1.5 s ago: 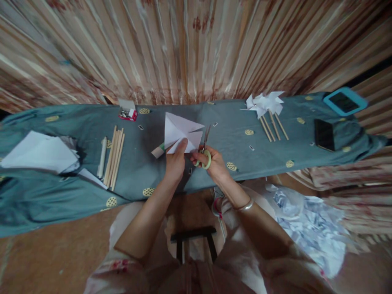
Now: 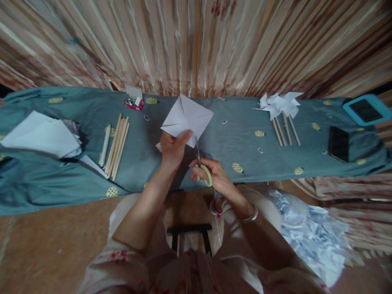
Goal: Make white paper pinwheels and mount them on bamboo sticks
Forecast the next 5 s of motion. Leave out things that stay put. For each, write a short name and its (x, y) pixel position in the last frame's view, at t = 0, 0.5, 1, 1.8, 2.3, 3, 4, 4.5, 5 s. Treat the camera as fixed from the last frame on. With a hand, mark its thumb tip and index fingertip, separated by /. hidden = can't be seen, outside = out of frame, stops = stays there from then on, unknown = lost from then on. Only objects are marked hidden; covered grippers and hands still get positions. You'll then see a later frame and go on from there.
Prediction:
white paper square with diagonal slits: (187, 121) (189, 122) (190, 123) (191, 122) (193, 122) (195, 126) stops
scissors with pale green handles: (200, 165) (199, 163) (201, 161) (201, 160) (201, 160) (204, 159) stops
left hand: (192, 131)/(185, 132) (194, 132)/(187, 131) (194, 134)/(187, 130) (193, 138)/(185, 129) (194, 138)/(186, 131) (196, 141)/(189, 134) stops

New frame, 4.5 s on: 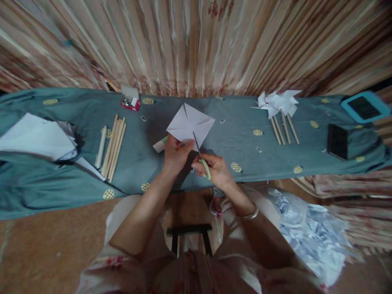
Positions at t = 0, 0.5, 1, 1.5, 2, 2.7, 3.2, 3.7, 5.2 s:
white paper square with diagonal slits: (190, 127) (190, 126) (183, 120) (204, 146) (204, 149) stops
scissors with pale green handles: (201, 159) (200, 160) (207, 167) (229, 146) (227, 147) (232, 145) stops
green and white glue stick: (165, 140) (165, 140) (165, 140) (165, 140) (165, 140) (175, 133) (207, 148) (221, 142) (205, 150)
white glue stick cap: (157, 147) (157, 147) (157, 147) (157, 147) (157, 147) (161, 145) (190, 163) hidden (172, 152)
left hand: (194, 142)/(186, 134) (194, 141)/(185, 133) (189, 136)/(180, 129) (203, 157)/(197, 145) (190, 150)/(185, 138) (174, 143)/(171, 140) (199, 154)/(199, 160) (181, 151)/(187, 143) (201, 157)/(197, 146)
right hand: (190, 165)/(195, 168) (189, 168)/(194, 166) (198, 171)/(202, 165) (228, 156)/(233, 145) (227, 152)/(232, 145) (223, 144)/(221, 139) (200, 152)/(195, 148) (215, 141)/(210, 141) (206, 146)/(202, 148)

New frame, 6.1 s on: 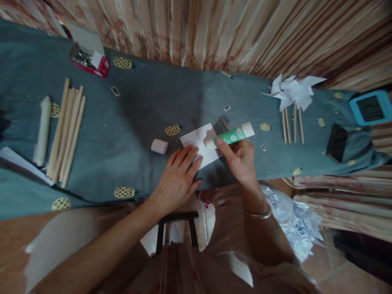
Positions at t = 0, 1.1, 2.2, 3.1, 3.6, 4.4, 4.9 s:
green and white glue stick: (233, 136) (224, 134) (218, 132) (220, 136) (223, 136) (221, 132) (217, 134)
right hand: (216, 139)/(220, 145) (206, 142)/(216, 143) (202, 142)/(211, 143) (205, 147)/(213, 146) (207, 146)/(214, 144) (205, 142)/(212, 141) (203, 145)/(211, 142)

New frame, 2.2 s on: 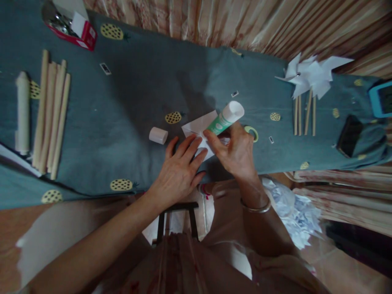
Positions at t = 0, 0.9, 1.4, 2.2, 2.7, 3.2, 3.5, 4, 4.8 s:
green and white glue stick: (224, 120) (227, 125) (230, 125) (227, 121) (222, 122) (226, 124) (227, 120) (220, 116) (240, 120)
left hand: (204, 171)/(208, 153) (203, 171)/(207, 153) (204, 171)/(207, 153) (204, 170)/(207, 153) (203, 171)/(207, 152) (203, 171)/(206, 154) (203, 171)/(206, 153) (203, 170)/(206, 152) (162, 143)/(169, 125)
right hand: (206, 132)/(215, 132) (209, 137)/(218, 137) (211, 136)/(219, 135) (208, 132)/(216, 130) (206, 135)/(215, 132) (210, 136)/(219, 135) (210, 132)/(218, 132) (206, 129)/(214, 124) (242, 113)/(231, 119)

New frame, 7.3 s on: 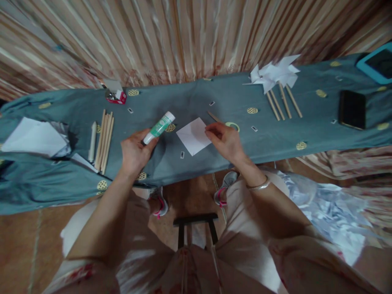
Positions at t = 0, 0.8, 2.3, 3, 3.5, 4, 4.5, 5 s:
white paper square with diagonal slits: (195, 136) (197, 135) (200, 143) (201, 142) (201, 142) (200, 142) (199, 142) (197, 142)
left hand: (159, 137)/(157, 133) (186, 148)/(193, 149) (196, 154)/(200, 153) (195, 151)/(201, 152) (195, 151)/(201, 153) (195, 151)/(201, 152) (197, 153)/(200, 152) (187, 147)/(190, 148)
right hand: (205, 133)/(203, 131) (209, 146)/(199, 143) (202, 150)/(202, 153) (204, 152)/(202, 155) (208, 150)/(201, 151) (208, 150)/(196, 148) (209, 149)/(196, 145) (212, 150)/(201, 144)

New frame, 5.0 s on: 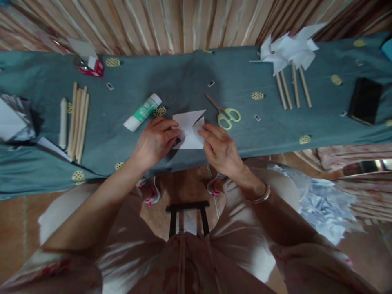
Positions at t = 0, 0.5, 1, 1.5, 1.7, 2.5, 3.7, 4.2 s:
left hand: (178, 136)/(182, 137) (190, 150)/(189, 147) (188, 149)/(187, 149) (190, 154)/(190, 152) (190, 154)/(192, 148) stops
right hand: (206, 141)/(195, 133) (207, 141)/(196, 136) (206, 147)/(196, 141) (197, 144)/(196, 146) (198, 143)/(197, 145) (194, 143)/(196, 142) (197, 144)/(188, 145) (202, 144)/(190, 141)

